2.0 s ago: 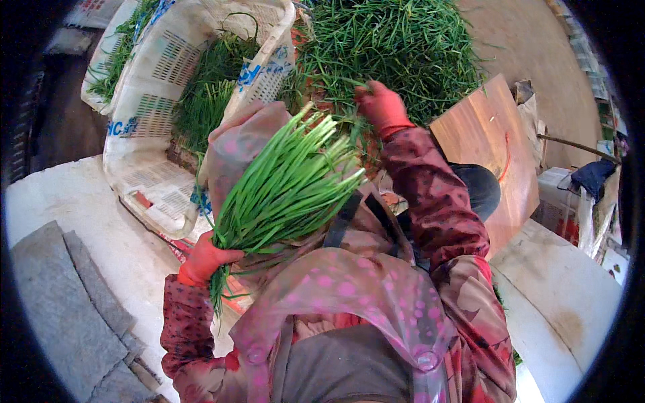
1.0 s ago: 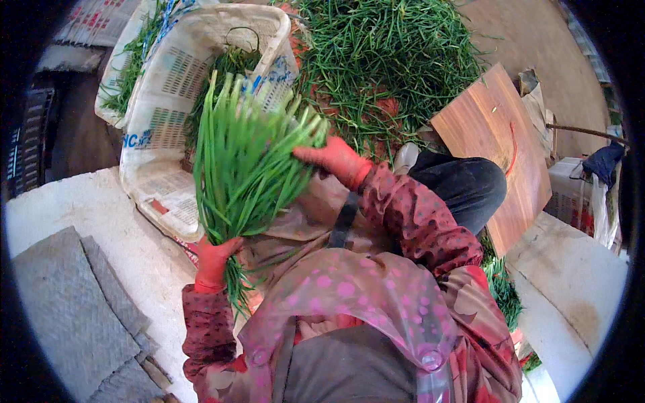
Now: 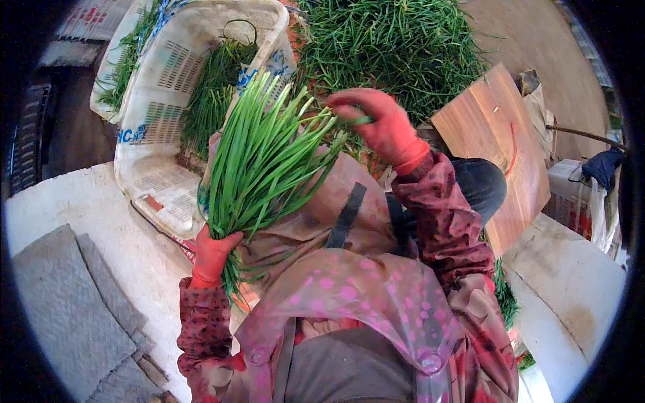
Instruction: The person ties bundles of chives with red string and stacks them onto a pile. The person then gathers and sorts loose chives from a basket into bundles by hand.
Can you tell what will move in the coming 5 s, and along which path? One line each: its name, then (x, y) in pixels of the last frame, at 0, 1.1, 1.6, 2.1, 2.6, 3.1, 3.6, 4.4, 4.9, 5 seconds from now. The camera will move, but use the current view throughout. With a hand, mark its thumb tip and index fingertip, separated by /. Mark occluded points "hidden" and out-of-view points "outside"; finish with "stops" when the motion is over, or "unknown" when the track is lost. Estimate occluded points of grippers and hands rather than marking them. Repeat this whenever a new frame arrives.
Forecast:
bunch of trimmed green chives: (258, 166) (276, 169) (278, 178) (281, 180) (265, 176) (268, 171) (294, 154) (322, 200) (358, 211) (354, 204)
left hand: (238, 235)/(231, 219) (242, 235)/(237, 212) (245, 236)/(240, 214) (237, 239)/(234, 213) (237, 240)/(231, 222) (241, 237)/(234, 221) (237, 218)/(241, 192) (229, 161)/(212, 149) (344, 233)/(354, 206) (342, 235)/(350, 212)
right hand: (338, 116)/(337, 103) (303, 89)/(293, 84) (334, 53)/(329, 66) (345, 80)/(353, 81) (326, 172)/(321, 170) (403, 122)/(397, 124) (316, 138)/(299, 140) (368, 139)/(313, 126) (350, 145)/(332, 140) (387, 151)/(365, 146)

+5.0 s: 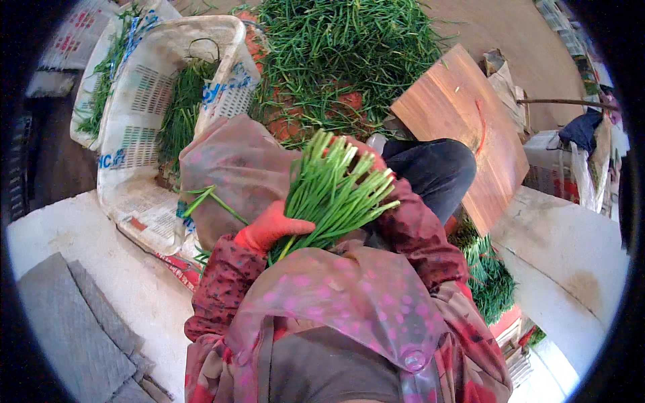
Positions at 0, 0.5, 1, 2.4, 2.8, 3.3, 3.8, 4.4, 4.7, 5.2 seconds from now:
bunch of trimmed green chives: (324, 199) (319, 199) (321, 200) (325, 206) (319, 201) (320, 201) (317, 199) (313, 201) (316, 199) (304, 197)
left hand: (315, 229)/(322, 208) (309, 225)/(313, 204) (311, 224)/(313, 205) (316, 223)/(320, 208) (312, 220)/(315, 202) (311, 220)/(316, 204) (304, 218)/(309, 200) (306, 215)/(309, 200) (308, 216)/(310, 201) (293, 212)/(297, 194)
right hand: (351, 144)/(330, 143) (371, 133)/(372, 128) (348, 159)/(349, 157) (317, 156)/(322, 145) (352, 107)/(352, 105) (352, 114)/(357, 110) (336, 101)/(336, 103) (324, 158)/(323, 153) (329, 129)/(327, 117) (379, 125)/(377, 122)

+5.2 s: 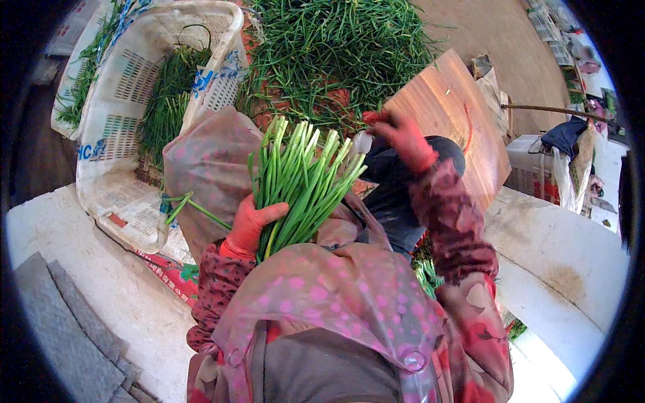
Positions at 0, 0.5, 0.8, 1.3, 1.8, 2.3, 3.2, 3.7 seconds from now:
bunch of trimmed green chives: (297, 191) (297, 187) (304, 205) (292, 203) (375, 100) (382, 75) (399, 86) (402, 100)
left hand: (286, 207)/(289, 189) (296, 205)/(302, 193) (284, 198)/(271, 179) (167, 199)/(168, 192) (112, 190)/(108, 171) (328, 180)/(338, 163) (372, 125)/(360, 107) (373, 124)/(350, 105)
right hand: (373, 121)/(370, 118) (306, 125)/(289, 111) (318, 130)/(311, 130) (347, 79)/(334, 80) (412, 8)/(397, 4) (479, 3)/outside (489, 37)/(473, 17) (486, 52)/(473, 34)

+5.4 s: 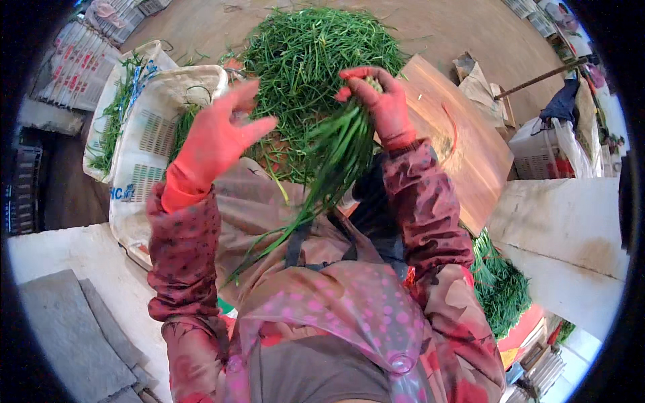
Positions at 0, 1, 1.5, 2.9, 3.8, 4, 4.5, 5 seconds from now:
bunch of trimmed green chives: (340, 149) (256, 140) (252, 117) (322, 174) (333, 178) (330, 187) (330, 192) (319, 192)
left hand: (265, 123)/(262, 91) (254, 80)/(267, 66) (250, 47)/(254, 32) (309, 161)/(328, 134) (309, 165)/(335, 130) (303, 161)/(337, 135) (298, 148)/(316, 126) (306, 157)/(327, 138)
right hand: (350, 81)/(344, 77) (297, 33)/(305, 24) (234, 151)/(231, 105) (330, 215)/(342, 179) (278, 67)/(269, 63) (286, 85)/(286, 81) (326, 149)/(329, 148) (350, 14)/(351, 9)

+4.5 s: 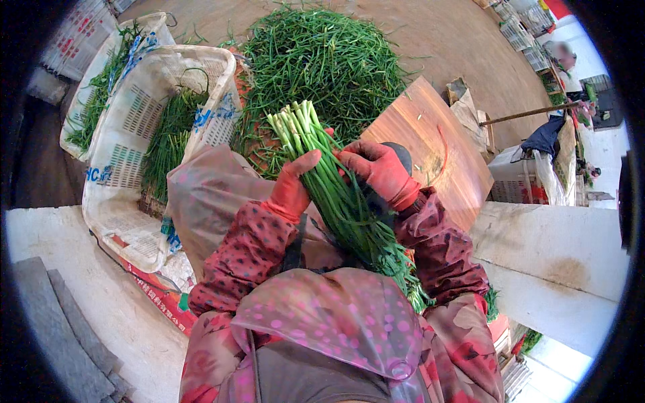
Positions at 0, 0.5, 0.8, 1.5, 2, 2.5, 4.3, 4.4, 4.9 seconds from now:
bunch of trimmed green chives: (341, 199) (330, 197) (327, 200) (337, 205) (343, 202) (340, 207) (458, 180) (455, 181) (448, 166)
left hand: (316, 152)/(330, 132) (324, 162)/(340, 145) (319, 161)/(338, 150) (347, 178)/(358, 169) (336, 162)/(353, 164) (313, 150)/(336, 150) (330, 163)/(338, 163) (319, 165)/(324, 165) (200, 150)/(210, 142)
right hand: (342, 157)/(342, 156) (389, 31)/(388, 26) (288, 123)/(285, 106) (320, 115)/(316, 112) (313, 104)/(316, 107) (324, 168)/(332, 160) (453, 181)/(455, 168) (446, 184)/(448, 171) (443, 172)/(447, 150)

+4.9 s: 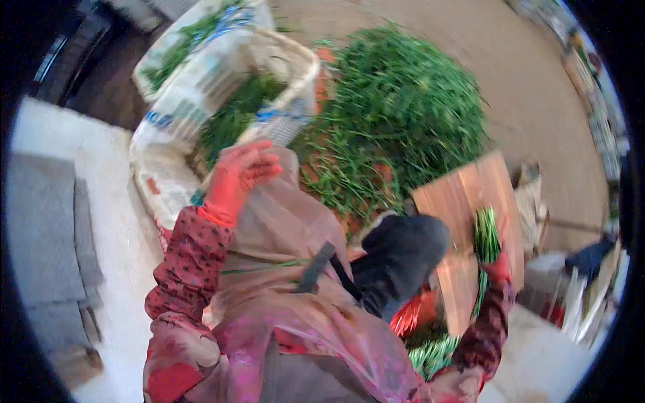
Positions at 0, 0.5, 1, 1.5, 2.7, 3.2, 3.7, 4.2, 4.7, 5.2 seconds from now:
bunch of trimmed green chives: (489, 257) (490, 272) stops
bunch of loose, untrimmed chives: hidden (236, 146) (256, 151) (253, 149) (260, 216) (268, 228) (279, 239) (363, 120) (349, 145) (380, 141)
left hand: (250, 150)/(265, 144) (219, 144)/(212, 144) (274, 143)/(250, 138) (257, 146)/(252, 139) (302, 140)/(306, 140) (299, 165)/(293, 181) (302, 208)/(298, 212) (274, 181)/(300, 186) (326, 180)/(350, 185) (355, 215)/(371, 188)
right hand: (483, 259)/(497, 238) (318, 112)/(313, 90) (288, 95)/(285, 86) (290, 96)/(287, 87) (291, 168)/(291, 156) (318, 183)/(312, 167) (323, 176)/(317, 160) (391, 89)/(401, 67) (325, 261)/(311, 224) (391, 140)/(394, 121)

